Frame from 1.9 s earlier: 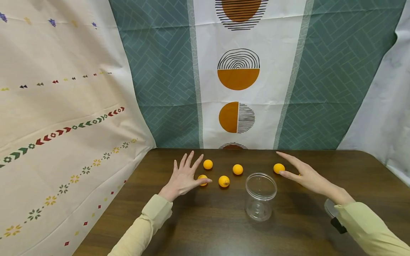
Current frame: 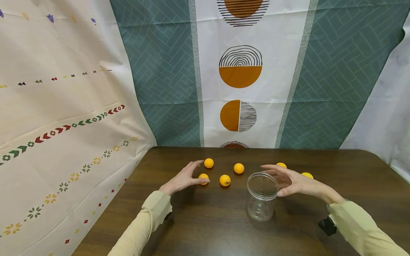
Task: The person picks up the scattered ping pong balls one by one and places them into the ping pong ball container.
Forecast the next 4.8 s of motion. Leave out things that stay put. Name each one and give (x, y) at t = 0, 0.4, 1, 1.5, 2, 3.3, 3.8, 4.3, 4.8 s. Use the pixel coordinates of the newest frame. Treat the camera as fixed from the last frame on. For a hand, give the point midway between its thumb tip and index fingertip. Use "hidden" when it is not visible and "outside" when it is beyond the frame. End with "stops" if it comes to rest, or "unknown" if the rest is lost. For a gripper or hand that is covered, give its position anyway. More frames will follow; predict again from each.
left hand: (203, 171) (201, 175) (202, 178) (204, 179) (205, 180) (205, 180) (204, 178) (206, 176) (206, 172)
right hand: (270, 179) (269, 180) (267, 182) (266, 183) stops

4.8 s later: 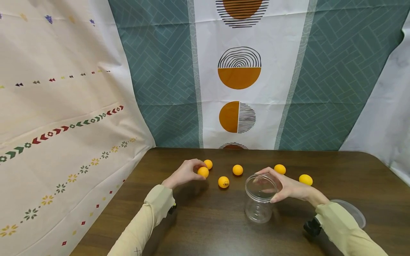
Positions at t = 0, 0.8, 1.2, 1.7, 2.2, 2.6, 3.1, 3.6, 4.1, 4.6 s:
orange ping pong ball: (203, 173) (209, 166) (212, 164) (220, 166) (225, 164) (231, 166) (238, 168) (247, 172) (258, 175) (260, 177)
left hand: (204, 173) (209, 167) (213, 166) (221, 167) (227, 166) (233, 168) (240, 169) (248, 173) (259, 177) (262, 179)

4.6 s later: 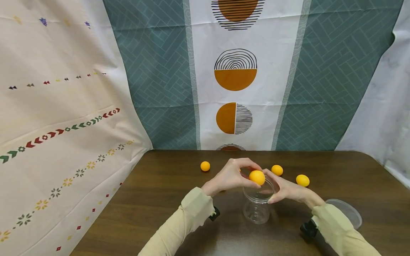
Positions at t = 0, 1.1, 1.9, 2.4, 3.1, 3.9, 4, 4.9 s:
orange ping pong ball: (257, 178) (258, 181) (255, 204) stops
left hand: (259, 179) (260, 181) (259, 181) (259, 180) (253, 178) (244, 174) (243, 174) (232, 172)

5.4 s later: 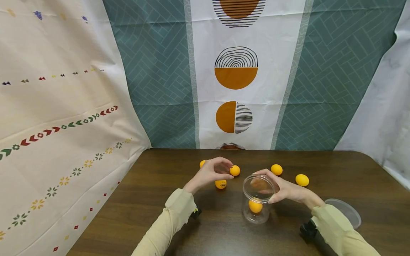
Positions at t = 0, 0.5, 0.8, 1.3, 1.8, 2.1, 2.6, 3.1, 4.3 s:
left hand: (231, 172) (228, 175) (227, 175) (226, 176) (226, 177) (225, 177) (225, 178) (223, 178) (221, 181)

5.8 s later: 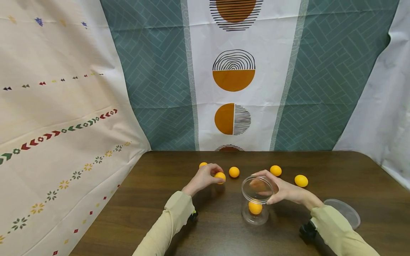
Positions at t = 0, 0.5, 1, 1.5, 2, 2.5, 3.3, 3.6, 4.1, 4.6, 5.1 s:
orange ping pong ball with logo: (220, 178) (223, 177) (225, 174) (230, 172) (231, 173) (230, 172) (230, 172) (230, 173) (231, 173) (233, 171) (235, 173)
left hand: (222, 178) (225, 175) (227, 173) (232, 171) (233, 171) (232, 170) (232, 170) (232, 171) (233, 171) (236, 171) (237, 172)

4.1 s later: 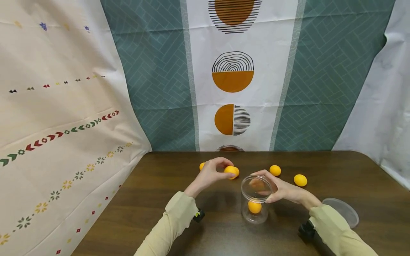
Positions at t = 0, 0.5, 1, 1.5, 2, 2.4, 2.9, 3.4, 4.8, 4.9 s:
orange ping pong ball with logo: (230, 173) (232, 171) (234, 173) (237, 173) (244, 174) (246, 174) (250, 177) (253, 178) (253, 197) (253, 197)
left hand: (232, 171) (235, 170) (236, 171) (239, 172) (245, 172) (247, 172) (251, 175) (255, 177) stops

